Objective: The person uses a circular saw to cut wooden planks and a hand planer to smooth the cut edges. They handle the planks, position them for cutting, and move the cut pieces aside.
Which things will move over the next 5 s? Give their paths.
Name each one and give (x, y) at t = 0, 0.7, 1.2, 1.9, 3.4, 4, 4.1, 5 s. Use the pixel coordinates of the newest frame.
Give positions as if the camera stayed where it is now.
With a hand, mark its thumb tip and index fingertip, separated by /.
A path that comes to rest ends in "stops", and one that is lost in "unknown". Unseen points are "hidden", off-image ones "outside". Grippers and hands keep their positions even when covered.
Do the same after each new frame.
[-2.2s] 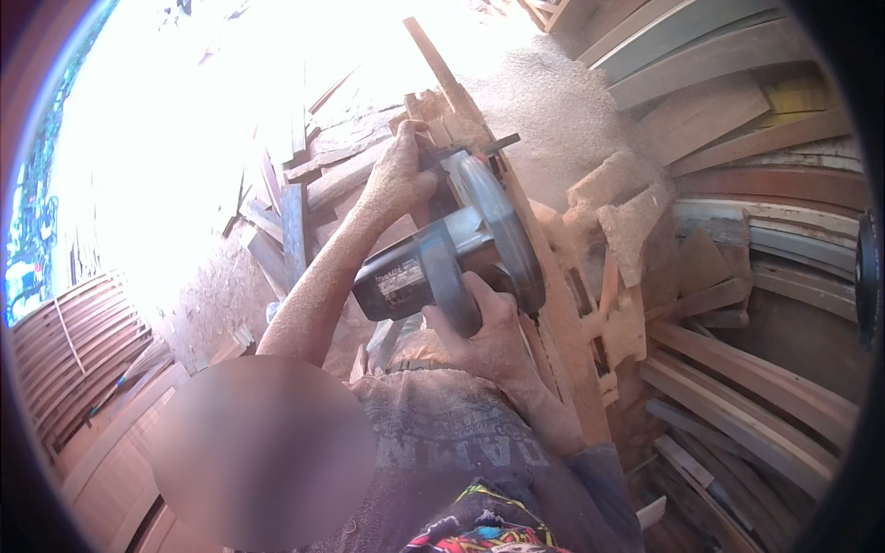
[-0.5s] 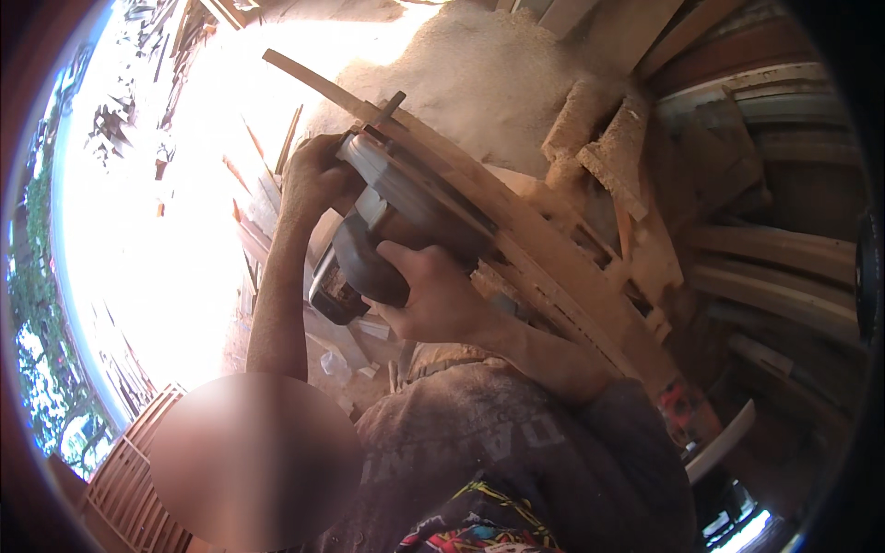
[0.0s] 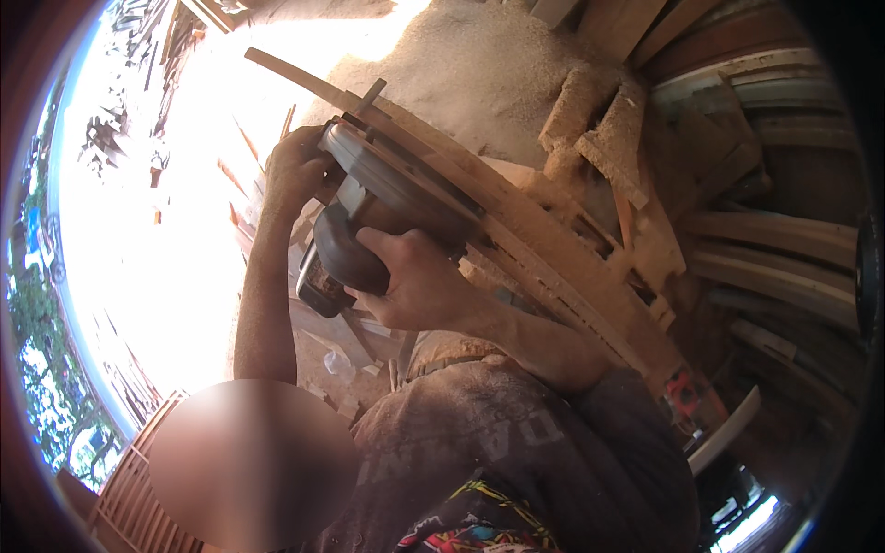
teal circular saw with guide fence: (371, 214) (342, 199) (389, 239) (698, 339) (696, 448) (688, 433) (687, 426) (694, 398)
pale knotty wooden plank: (495, 246) (495, 246) (495, 246) (496, 231) (566, 264) (560, 296) (553, 296) (512, 213)
left hand: (328, 156)/(325, 134) (292, 144)/(299, 116) (292, 161)/(295, 114) (475, 256)/(506, 226) (495, 306)/(520, 244) (547, 370)/(527, 317) (546, 365)/(524, 313) (557, 242)/(497, 230)
right hand: (347, 285)/(355, 260) (323, 265)/(325, 238) (405, 342)/(399, 316) (671, 372)/(681, 347) (676, 462)/(690, 446) (682, 449)/(692, 441) (681, 444)/(691, 435) (689, 418)/(695, 410)

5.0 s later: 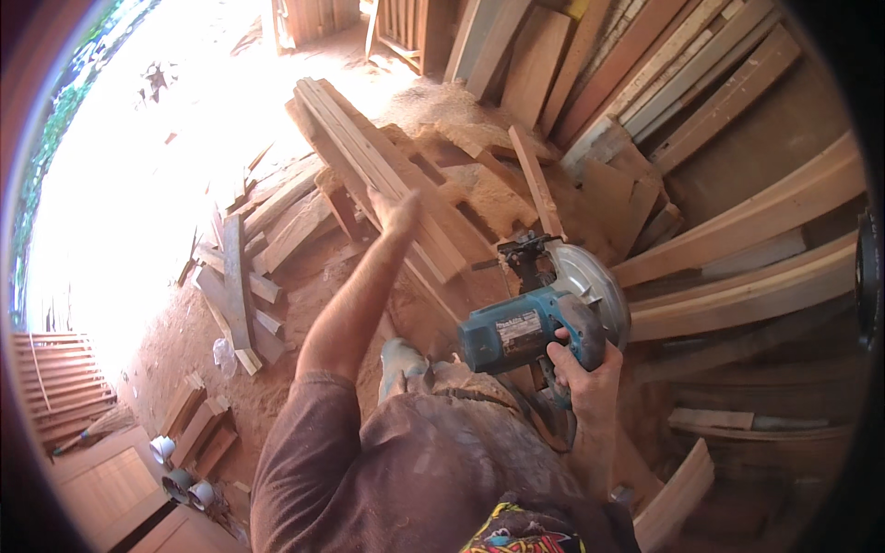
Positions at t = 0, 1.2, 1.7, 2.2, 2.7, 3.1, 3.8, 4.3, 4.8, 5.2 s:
teal circular saw with guide fence: (550, 311) (472, 307) (467, 333) (462, 313) (454, 307) (445, 295) (427, 276) (414, 261) (400, 243) (389, 228)
left hand: (414, 194)/(372, 185) (550, 363)/(549, 348) (527, 286)/(543, 261) (476, 241)/(436, 229) (467, 231)/(430, 233) (457, 221)/(420, 226) (438, 202)/(406, 211) (424, 190)/(393, 201) (413, 175)/(384, 187) (378, 180)/(372, 173)
right hand: (553, 345)/(560, 336) (473, 376)/(478, 352) (470, 372)/(481, 365) (462, 369)/(471, 357) (455, 361)/(458, 343) (444, 349)/(449, 332) (423, 325)/(430, 313) (407, 308)/(416, 296) (393, 290)/(401, 278) (381, 273)/(387, 254)

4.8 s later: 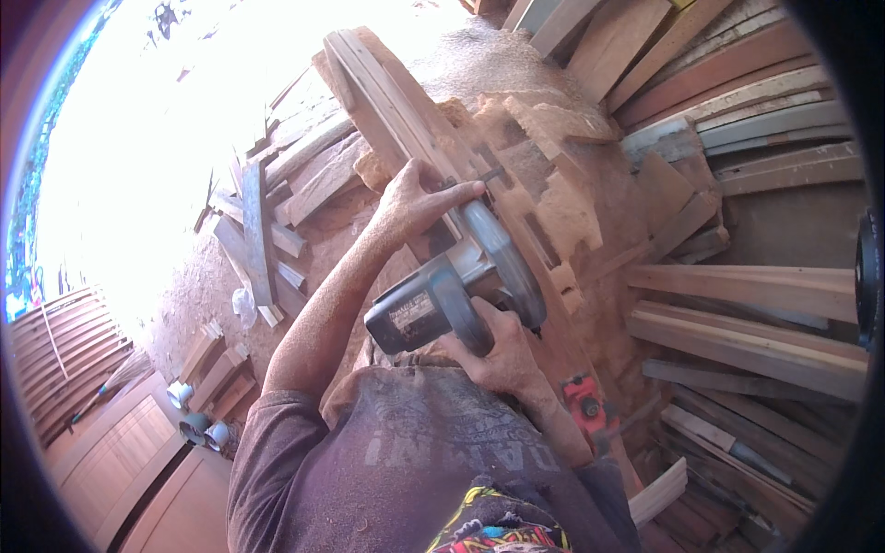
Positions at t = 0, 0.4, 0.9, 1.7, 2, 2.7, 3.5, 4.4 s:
teal circular saw with guide fence: (456, 276) (444, 253) (434, 233) (415, 200) (406, 190) (392, 179) (362, 144) (334, 102)
left hand: (479, 190)/(438, 187) (433, 182)/(423, 165) (416, 170)/(406, 142) (401, 143)/(391, 119) (393, 139)/(384, 114) (377, 131)/(370, 107) (350, 101)/(342, 69) (327, 65)/(339, 55)
right hand: (445, 338)/(455, 324) (434, 320)/(441, 294) (416, 287)/(431, 277) (398, 249)/(407, 228) (387, 239)/(400, 229) (367, 227)/(375, 209) (334, 181)/(344, 163) (298, 129)/(309, 114)

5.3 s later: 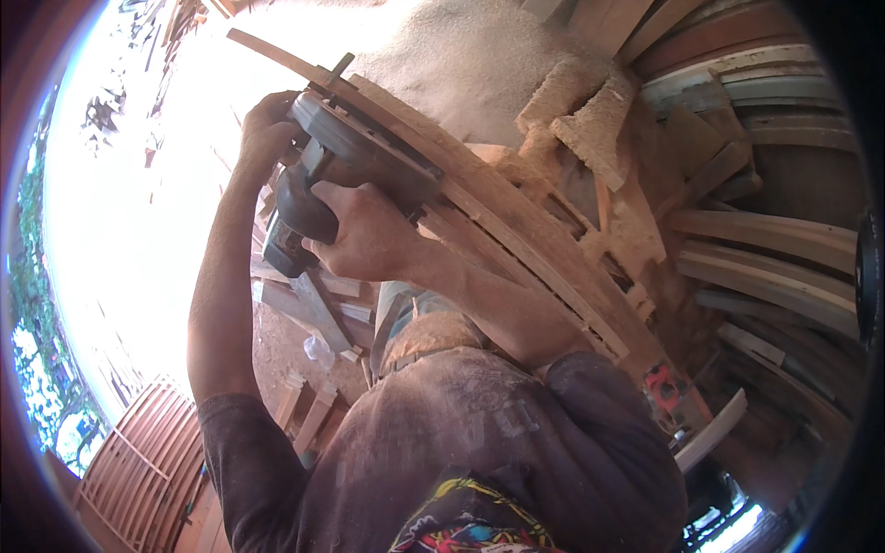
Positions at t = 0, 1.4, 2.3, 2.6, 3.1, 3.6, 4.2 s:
teal circular saw with guide fence: (329, 173) (407, 427) (389, 383) (391, 359) (391, 372) stops
pale knotty wooden plank: (470, 221) (470, 221) (470, 221) (470, 221) (470, 221) (470, 221) (490, 197)
left hand: (299, 124)/(296, 98) (445, 367)/(436, 372) (487, 375)/(484, 380) (483, 371)/(479, 377) (487, 363)/(479, 370) (479, 376)/(466, 378) (436, 334)/(428, 325)
right hand: (311, 238)/(310, 214) (441, 378)/(433, 370) (397, 356)/(394, 351) (410, 334)/(403, 326) (422, 326)/(421, 319) (411, 260)/(403, 243) (528, 214)/(532, 200)

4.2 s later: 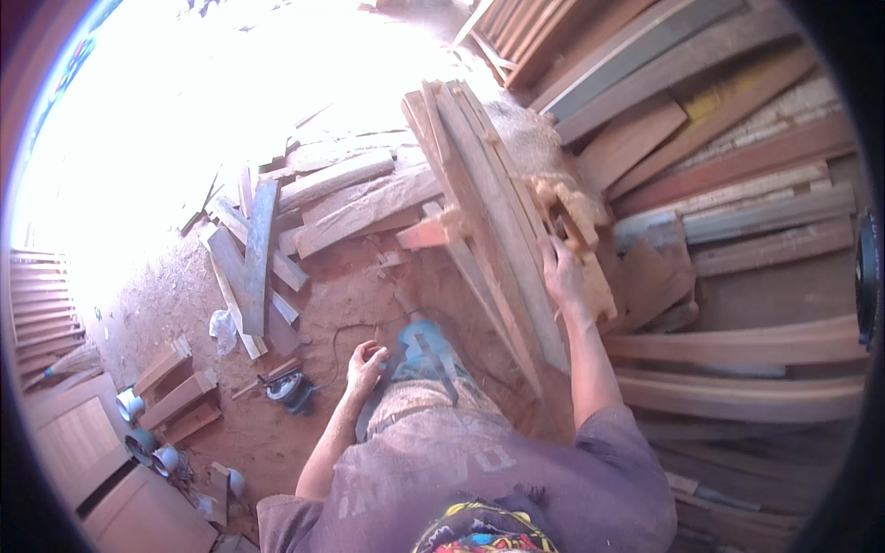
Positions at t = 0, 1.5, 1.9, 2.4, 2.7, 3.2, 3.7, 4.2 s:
pale knotty wooden plank: (514, 221) (530, 269) (522, 257) (536, 271) (553, 271) (582, 301) (623, 344) (613, 368)
sawdust-covered wooden plank: (495, 228) (527, 280) (520, 270) (520, 290) (508, 298) (516, 298) (526, 303) (526, 303)
left hand: (382, 349)/(372, 341) (551, 396)/(516, 352) (562, 388)/(540, 349) (537, 403)/(517, 364) (519, 391)/(518, 376) (533, 387)/(522, 366) (508, 388)/(497, 387) (485, 374)/(482, 367)
right hand: (542, 239)/(541, 240) (552, 358)/(545, 341) (539, 352)/(538, 329) (553, 339)/(558, 329) (597, 326)/(590, 323) (596, 368)/(585, 362) (610, 381)/(593, 391) (601, 423)/(568, 430)

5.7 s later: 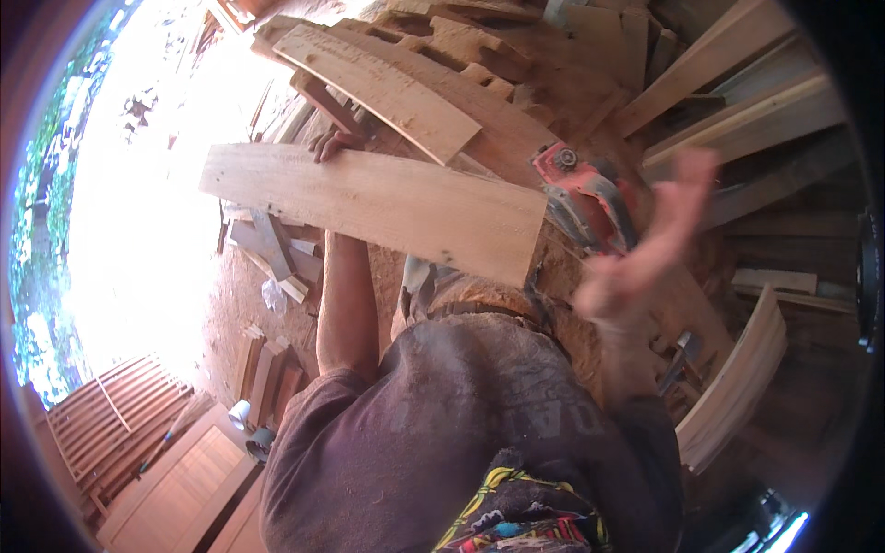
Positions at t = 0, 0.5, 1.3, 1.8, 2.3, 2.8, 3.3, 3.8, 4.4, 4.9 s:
pale knotty wooden plank: (380, 200) (371, 196) (366, 200) (327, 78) (561, 243) (702, 343) (695, 419) (713, 381) (703, 328) (696, 338)
left hand: (316, 149)/(311, 150) (342, 146)/(339, 144) (348, 154)/(344, 157) (336, 48)/(367, 48) (602, 297)/(620, 248) (695, 385)/(719, 373) (625, 320)/(645, 325) (668, 361)/(687, 362) (667, 330)/(679, 313) (690, 340)/(695, 310)
right hand: (568, 234)/(620, 148) (539, 254)/(554, 212) (530, 226)/(522, 217) (511, 249)/(527, 235) (592, 333)/(633, 327) (655, 410)/(653, 417) (654, 449)/(645, 455) (678, 422)/(666, 438) (689, 366)/(689, 372) (635, 426)/(626, 445)

